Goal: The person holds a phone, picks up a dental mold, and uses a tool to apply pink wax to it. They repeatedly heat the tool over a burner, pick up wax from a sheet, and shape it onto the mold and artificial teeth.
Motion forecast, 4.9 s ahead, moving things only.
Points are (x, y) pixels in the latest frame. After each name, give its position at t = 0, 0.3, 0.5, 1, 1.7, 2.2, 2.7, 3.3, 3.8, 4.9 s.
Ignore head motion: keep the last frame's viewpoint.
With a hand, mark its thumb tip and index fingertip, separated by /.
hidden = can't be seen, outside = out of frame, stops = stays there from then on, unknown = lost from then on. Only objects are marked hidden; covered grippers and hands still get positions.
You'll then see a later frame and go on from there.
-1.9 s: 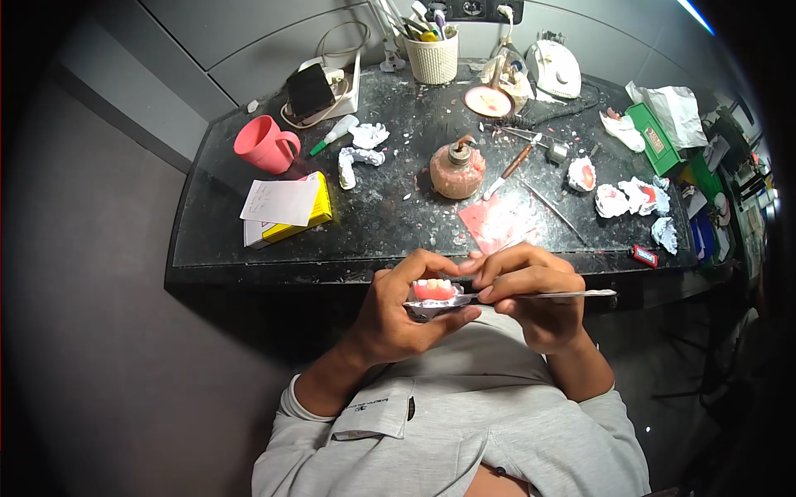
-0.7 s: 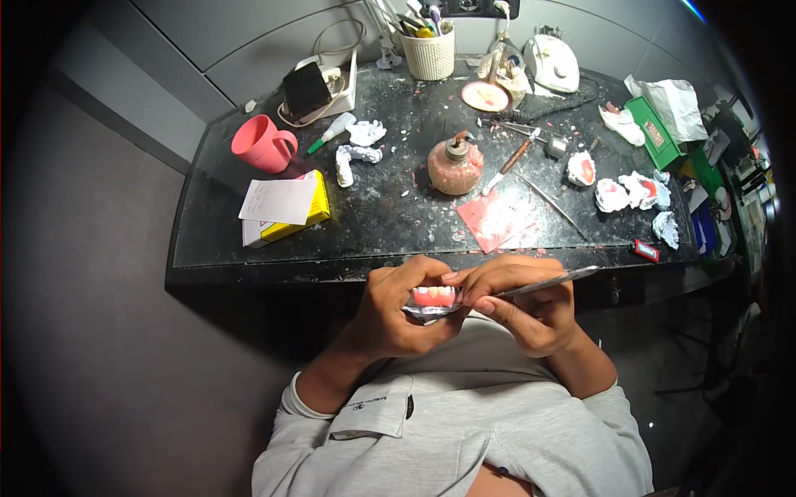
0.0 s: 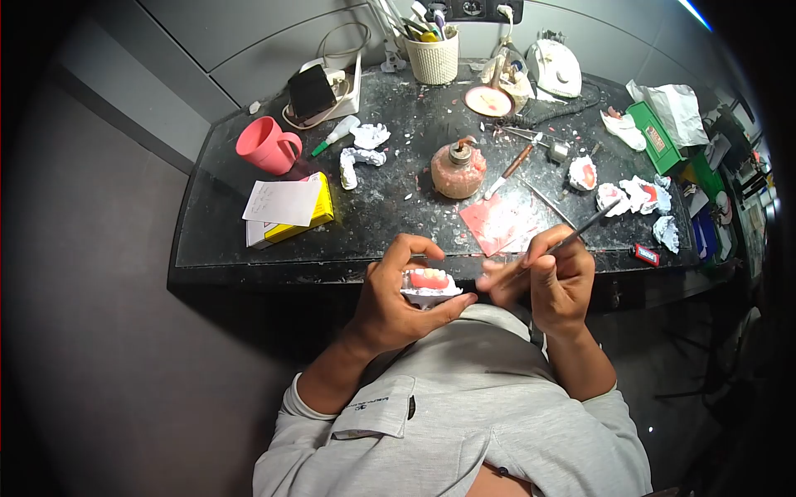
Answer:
white dental mold with pink wax and teeth: (430, 286) (439, 291) (442, 295) (425, 269) (423, 295) (426, 298) (428, 295) (425, 301) (422, 309) (422, 312)
flat-handled metal carving knife: (562, 242) (500, 311) (502, 316) (559, 302) (503, 315) (503, 315) (497, 334) stops
left hand: (467, 299)/(439, 251) (465, 302)/(439, 239) (470, 305)/(442, 241) (410, 284)/(449, 227) (401, 235)/(451, 272) (398, 226)/(451, 279) (406, 243)/(445, 277) (403, 235)/(447, 288) (395, 240)/(460, 285) (395, 238)/(462, 294)
right hand: (541, 258)/(526, 257) (459, 303)/(468, 270) (452, 314)/(467, 275) (521, 260)/(515, 240) (475, 311)/(471, 284) (472, 312)/(467, 295) (450, 324)/(447, 308) (453, 321)/(450, 311) (458, 322)/(457, 315) (455, 329)/(454, 318)

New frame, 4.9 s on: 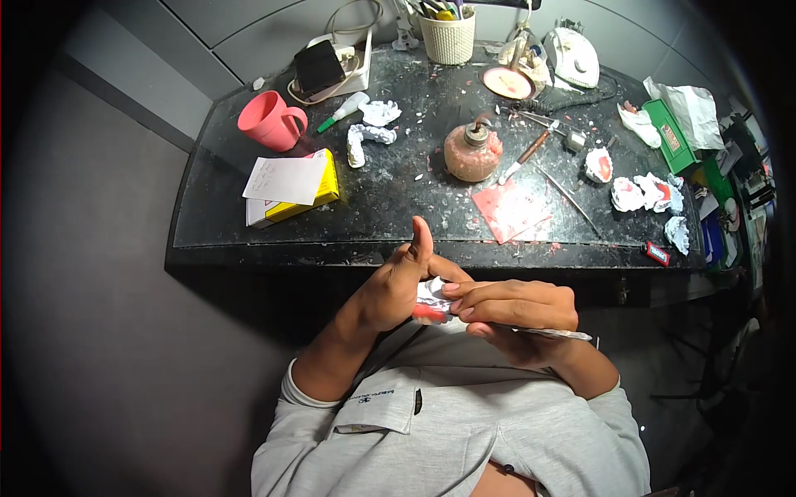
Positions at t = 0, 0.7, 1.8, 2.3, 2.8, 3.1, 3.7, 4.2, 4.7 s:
white dental mold with pink wax and teeth: (432, 301) (436, 288) (450, 260) (447, 261) (436, 284) (436, 286) (437, 287) (435, 280) (444, 271)
flat-handled metal carving knife: (517, 329) (514, 318) (525, 292) (524, 296) (528, 290) (522, 293) (522, 291) (525, 303) (534, 316)
left hand: (408, 220)/(473, 283) (407, 211)/(459, 277) (431, 218)/(449, 222) (428, 222)/(443, 221) (437, 224)/(465, 266) (438, 225)/(468, 268) (443, 227)/(467, 269) (431, 218)/(467, 255) (425, 217)/(463, 239)
right hand: (469, 320)/(468, 309) (466, 312)/(467, 298) (484, 271)/(482, 259) (477, 276)/(476, 265) (483, 291)/(480, 282) (479, 295)/(472, 287) (476, 297)/(473, 286) (476, 295)/(473, 284) (484, 288)/(484, 278)

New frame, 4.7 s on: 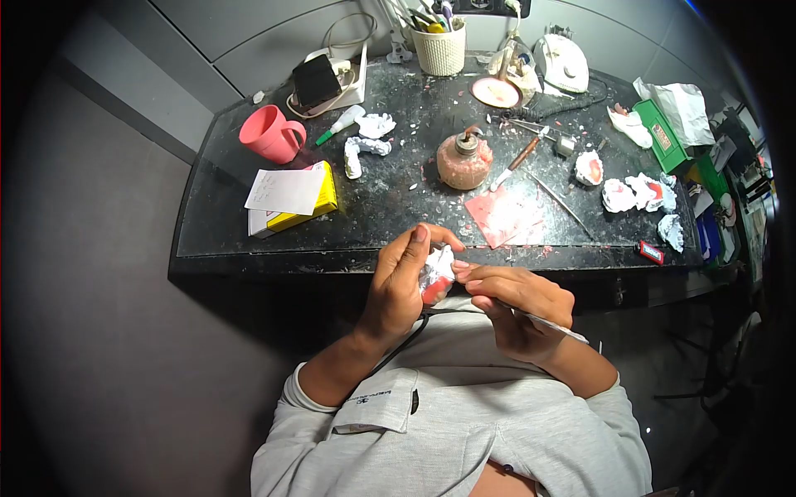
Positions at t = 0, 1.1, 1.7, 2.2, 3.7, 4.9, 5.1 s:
white dental mold with pink wax and teeth: (437, 275) (436, 265) (435, 266) (439, 260) stops
flat-handled metal carving knife: (522, 314) (516, 313) (529, 302) (526, 285) (518, 304) (553, 261) (515, 323)
left hand: (417, 224)/(454, 244) (403, 228)/(441, 231) (400, 226)/(440, 231) (407, 227)/(435, 223) (415, 230)/(425, 218) (411, 218)/(448, 220) (425, 220)/(453, 227)
right hand: (474, 290)/(473, 279) (472, 284)/(471, 273) (483, 271)/(482, 260) (482, 270)/(481, 256) (468, 279)/(467, 270) (521, 255)/(513, 241) (473, 282)/(458, 267)

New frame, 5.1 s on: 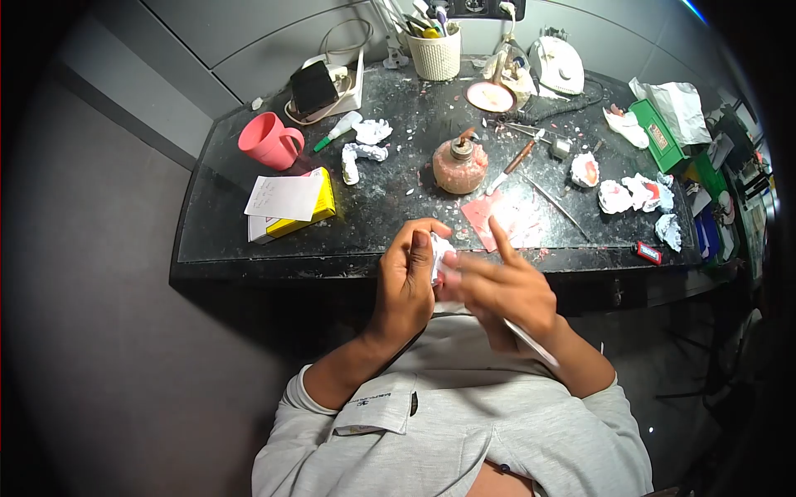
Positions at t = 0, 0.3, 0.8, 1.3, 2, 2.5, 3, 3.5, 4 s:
white dental mold with pink wax and teeth: (439, 260) (439, 259) (436, 256) (436, 255) (429, 274) (431, 294) (433, 296) (441, 261) (441, 260)
flat-handled metal carving knife: (510, 326) (519, 293) (505, 313) (507, 297) (545, 266) (518, 309) (514, 310) (553, 277) (546, 271)
left hand: (420, 225)/(449, 231) (420, 226)/(444, 228) (413, 229)/(438, 227) (419, 232)/(435, 227) (396, 217)/(452, 242) (391, 233)/(456, 255) (400, 224)/(464, 273) (412, 222)/(457, 235) (422, 235)/(442, 226)
right hand: (469, 286)/(453, 271) (474, 278)/(470, 260) (463, 288)/(460, 279) (465, 285)/(460, 270) (504, 270)/(501, 250) (487, 308)/(481, 285) (476, 317)/(467, 299) (513, 266)/(500, 254) (517, 263)/(505, 260)

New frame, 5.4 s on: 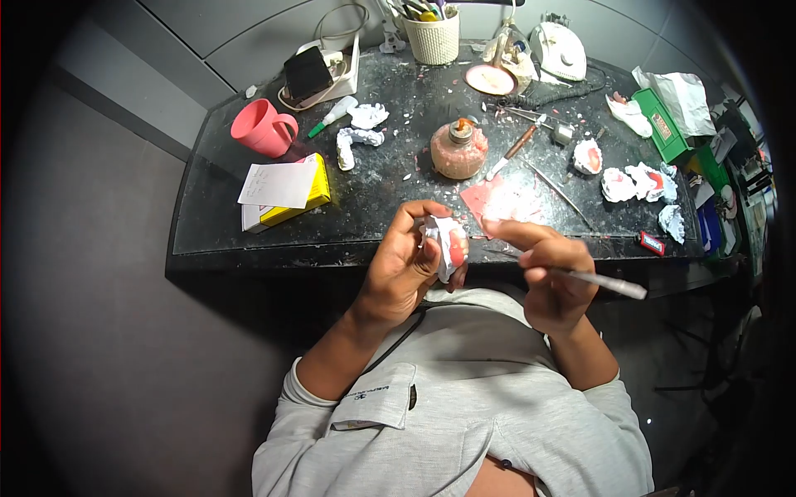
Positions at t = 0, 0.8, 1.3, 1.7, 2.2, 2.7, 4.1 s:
white dental mold with pink wax and teeth: (446, 246) (450, 246) (450, 250) (449, 250) (451, 254) (447, 262) (436, 259)
flat-handled metal carving knife: (566, 272) (527, 301) (539, 274) (535, 272) (533, 262) (528, 257) (521, 269)
left hand: (434, 237)/(448, 208) (418, 223)/(448, 208) (417, 216)/(456, 223) (419, 214)/(461, 227) (422, 212)/(465, 238) (431, 223)/(477, 252) (380, 203)/(465, 251)
right hand: (536, 253)/(534, 248) (490, 294)/(466, 259) (491, 268)/(489, 254) (489, 264)/(487, 253) (497, 254)/(485, 254) (490, 259)/(477, 256) (487, 264)/(481, 249)

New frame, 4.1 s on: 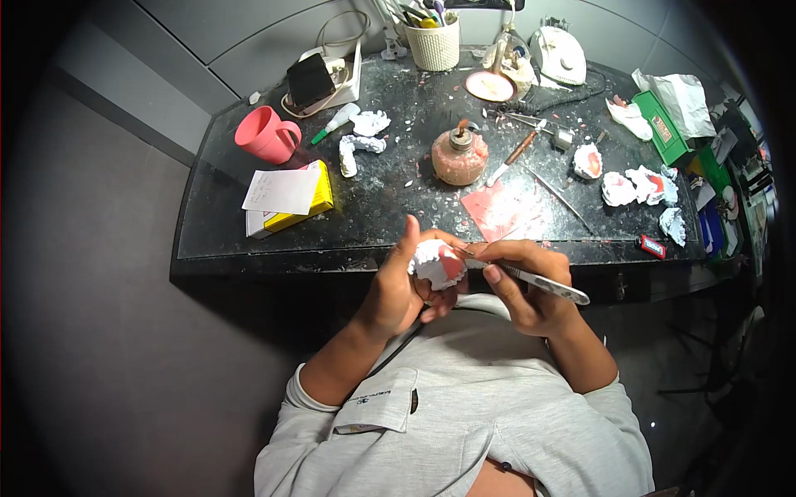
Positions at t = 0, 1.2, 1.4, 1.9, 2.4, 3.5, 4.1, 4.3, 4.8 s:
white dental mold with pink wax and teeth: (437, 265) (440, 274) (441, 274) (437, 264) (442, 242) (446, 247) (455, 252) (460, 255) (452, 257)
flat-handled metal carving knife: (520, 275) (521, 282) (522, 278) (534, 248) (549, 265) (534, 268) (536, 264) (538, 263) (578, 237)
left hand: (381, 210)/(465, 256) (418, 229)/(443, 267) (420, 231)/(441, 268) (419, 243)/(443, 252) (473, 281)/(433, 208) (480, 291)/(437, 214) (471, 286)/(457, 220) (467, 281)/(465, 223) (431, 248)/(470, 223)
right hand: (487, 269)/(480, 255) (478, 274)/(472, 262) (477, 275)/(467, 265) (507, 246)/(493, 239) (515, 263)/(516, 244) (490, 259)/(486, 249) (494, 256)/(488, 248) (496, 257)/(489, 250) (554, 247)/(543, 236)

